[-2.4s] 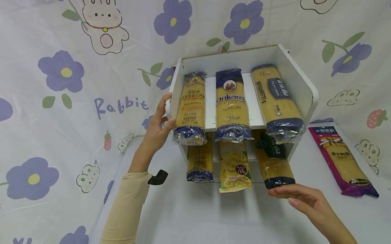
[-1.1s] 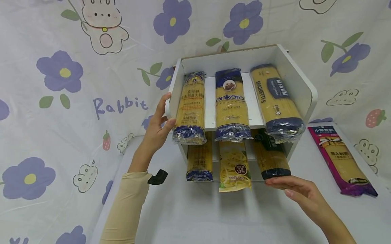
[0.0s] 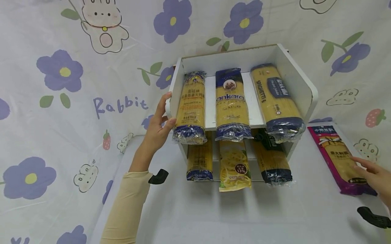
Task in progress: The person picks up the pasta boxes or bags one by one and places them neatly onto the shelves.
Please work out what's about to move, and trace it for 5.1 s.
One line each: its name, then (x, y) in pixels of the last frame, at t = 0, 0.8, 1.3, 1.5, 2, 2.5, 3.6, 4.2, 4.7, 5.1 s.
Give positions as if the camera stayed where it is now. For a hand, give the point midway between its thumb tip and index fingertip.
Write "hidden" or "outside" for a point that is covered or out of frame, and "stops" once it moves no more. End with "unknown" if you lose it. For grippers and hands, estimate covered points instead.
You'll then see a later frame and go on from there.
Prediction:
magenta and blue pasta bag: (339, 159) (338, 158) (337, 158) (336, 158) (338, 150) (362, 115) (332, 116) (308, 128) (276, 144) (259, 157)

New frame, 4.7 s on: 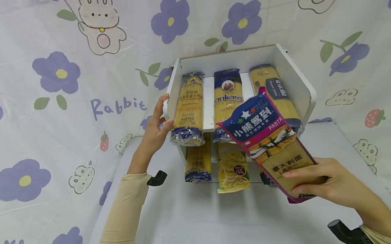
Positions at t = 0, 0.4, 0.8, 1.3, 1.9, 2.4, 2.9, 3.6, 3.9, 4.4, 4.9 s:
magenta and blue pasta bag: (273, 146) (257, 160) (247, 172) (231, 195) (226, 214) (230, 212) (239, 206) (254, 193) (260, 195) stops
right hand: (284, 179) (275, 185) (267, 193) (257, 205) (250, 216) (254, 214) (256, 209) (254, 197) (256, 191) (261, 188) (261, 186)

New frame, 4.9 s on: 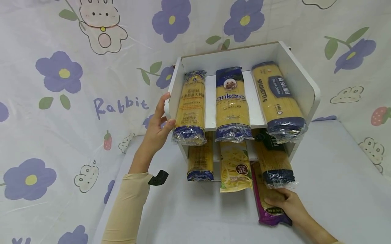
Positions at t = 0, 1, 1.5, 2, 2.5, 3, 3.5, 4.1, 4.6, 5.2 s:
right hand: (263, 186) (269, 182) (270, 184) (268, 192) (265, 200) (266, 198) (268, 194) (270, 190) (268, 192) (264, 201)

